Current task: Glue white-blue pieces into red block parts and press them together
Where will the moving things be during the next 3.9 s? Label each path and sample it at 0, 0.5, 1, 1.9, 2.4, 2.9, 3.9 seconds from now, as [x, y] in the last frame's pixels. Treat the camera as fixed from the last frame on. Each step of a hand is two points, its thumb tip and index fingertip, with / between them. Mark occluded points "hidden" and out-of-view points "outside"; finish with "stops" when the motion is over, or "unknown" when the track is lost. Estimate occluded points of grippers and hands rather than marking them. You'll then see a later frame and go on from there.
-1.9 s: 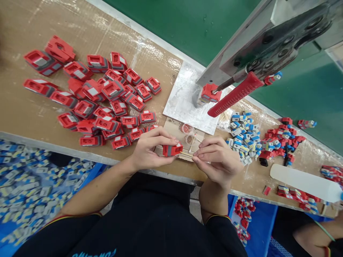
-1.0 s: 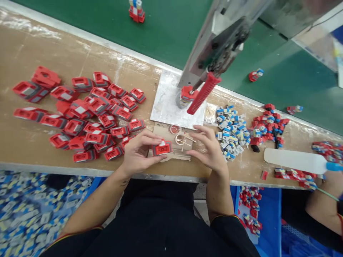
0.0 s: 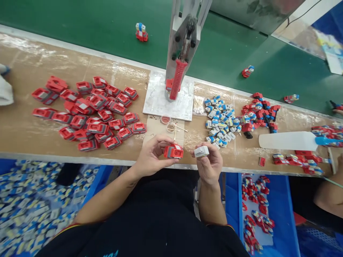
red block part: [174, 152] [168, 155] [170, 154] [168, 155] [116, 135] [106, 132] [132, 87]
white-blue piece: [202, 151] [178, 162] [179, 160] [172, 165] [116, 147] [110, 142] [137, 97]
assembled red and white-blue block: [170, 86] [170, 86] [170, 86] [170, 86] [170, 86] [170, 86] [211, 66]
red press lever handle: [178, 79] [178, 79] [178, 79] [178, 79] [178, 79] hidden outside
left hand: [180, 162]/[175, 145] [174, 165]/[170, 154] [176, 165]/[170, 146] [177, 185]/[175, 146] [118, 154]/[120, 131] [108, 148]/[106, 130] [135, 87]/[136, 87]
right hand: [200, 157]/[201, 145] [180, 163]/[175, 155] [174, 167]/[177, 154] [170, 181]/[178, 161] [172, 113]/[173, 99] unknown

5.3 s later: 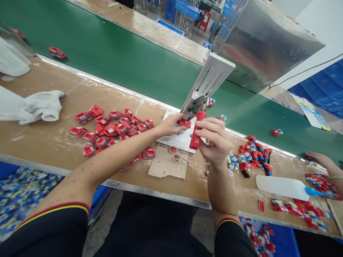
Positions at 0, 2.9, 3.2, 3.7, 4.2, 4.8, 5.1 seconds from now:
red block part: [57, 53] [106, 28] [129, 128] [166, 154] [165, 163] [165, 164] [162, 161]
cotton swab: [184, 159] [184, 159] [184, 159] [177, 158] [175, 161] [172, 163] [180, 156]
red press lever handle: [197, 130] [190, 124] stops
left hand: [187, 128]/[187, 123] [116, 52]/[109, 49] [152, 134]/[138, 120] [170, 162]/[171, 153] [170, 169]/[168, 157] [169, 169]/[166, 156] [168, 164]/[165, 153]
right hand: [194, 135]/[194, 133] [192, 158]/[192, 153] [183, 170]/[182, 159] [177, 158]/[174, 161] [178, 155]/[177, 155] [173, 157]/[174, 157] [181, 155]/[177, 155]

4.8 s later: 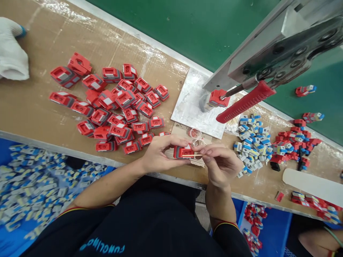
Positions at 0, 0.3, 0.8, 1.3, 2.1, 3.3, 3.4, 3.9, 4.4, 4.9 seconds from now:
cotton swab: [194, 154] [202, 142] [207, 144] [197, 153] [201, 147] [200, 145] [206, 151] [197, 158] [198, 148] [209, 148]
left hand: [191, 165]/[189, 148] [191, 158]/[188, 144] [191, 156]/[191, 145] [190, 157]/[191, 146] [191, 156]/[190, 147] [191, 155]/[191, 149] [191, 155]/[191, 149] [191, 156]/[192, 150] stops
right hand: [202, 154]/[204, 155] [207, 145]/[204, 147] [214, 153]/[213, 156] [206, 153]/[204, 157] [206, 146]/[202, 149] [206, 146]/[200, 148] [214, 150]/[212, 154] [205, 159]/[201, 162] [200, 154]/[198, 149] [236, 146]/[235, 142]

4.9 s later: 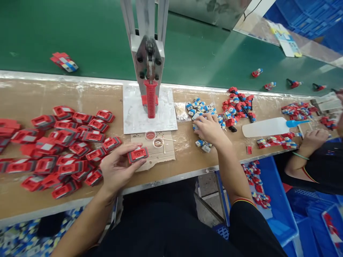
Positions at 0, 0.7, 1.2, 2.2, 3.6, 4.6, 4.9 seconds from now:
red block part: [147, 101] [147, 101] [147, 101] [147, 101] [143, 97] [203, 80] [203, 80]
red block part: [138, 154] [141, 182] [142, 183] [147, 210] [33, 173] [144, 94] [145, 99]
white-blue piece: hidden [168, 171] [157, 179] [166, 196] [83, 171] hidden hidden
left hand: [145, 158]/[137, 149] [143, 174]/[157, 161] [145, 171]/[160, 161] [176, 203]/[171, 174] [85, 176]/[72, 160] [150, 106]/[146, 97] [152, 107]/[151, 97]
right hand: [195, 129]/[193, 126] [162, 184]/[163, 162] [150, 184]/[153, 177] [172, 174]/[146, 187] [145, 110]/[151, 103] unknown

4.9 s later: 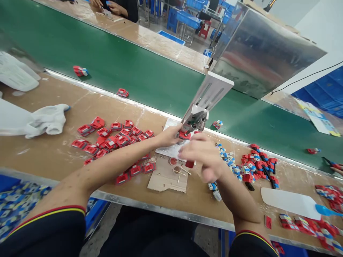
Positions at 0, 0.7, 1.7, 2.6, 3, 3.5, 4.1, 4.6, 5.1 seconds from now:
red block part: [123, 93] [123, 93] [141, 102] [149, 158] [164, 153] [170, 162] [172, 165] [170, 161] [171, 162]
cotton swab: [185, 171] [185, 171] [185, 171] [179, 169] [177, 169] [195, 171] [182, 172] [189, 168] [184, 169]
red press lever handle: [191, 158] [187, 137] [191, 139] stops
left hand: [183, 140]/[186, 133] [185, 141]/[188, 133] [151, 100]/[149, 94] [160, 144]/[162, 143] [171, 162]/[169, 149] [176, 174]/[176, 162] [179, 179]/[179, 168] [175, 172]/[175, 164] [175, 170]/[177, 165]
right hand: [211, 181]/[180, 164] [182, 179]/[178, 172] [198, 200]/[192, 202] [174, 169]/[171, 170] [176, 170]/[174, 173] [200, 171]/[204, 173] [187, 170]/[191, 172] [193, 167]/[195, 170] [191, 169]/[192, 171]

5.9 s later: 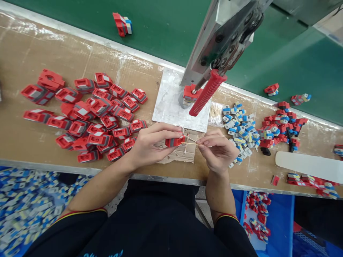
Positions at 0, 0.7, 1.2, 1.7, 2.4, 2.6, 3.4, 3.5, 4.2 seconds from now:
red block part: [175, 141] [175, 143] [172, 137] [177, 143] [172, 137] [168, 132] [182, 147] [185, 158] [182, 161]
white-blue piece: hidden hidden hidden hidden hidden hidden [234, 163] [227, 169] [199, 176]
left hand: [179, 143]/[184, 139] [178, 144]/[185, 138] [176, 142]/[177, 134] [180, 149]/[183, 141] [176, 143]/[175, 134] [174, 138]/[169, 127] [187, 160]/[183, 140] [190, 170]/[186, 150] [185, 168]/[188, 152]
right hand: [198, 143]/[201, 147] [198, 141]/[200, 144] [189, 143]/[188, 150] [197, 146]/[201, 150] [191, 145]/[190, 149] [240, 130]/[240, 121] [232, 175]/[234, 159] [226, 183]/[227, 166] [191, 179]/[204, 180]

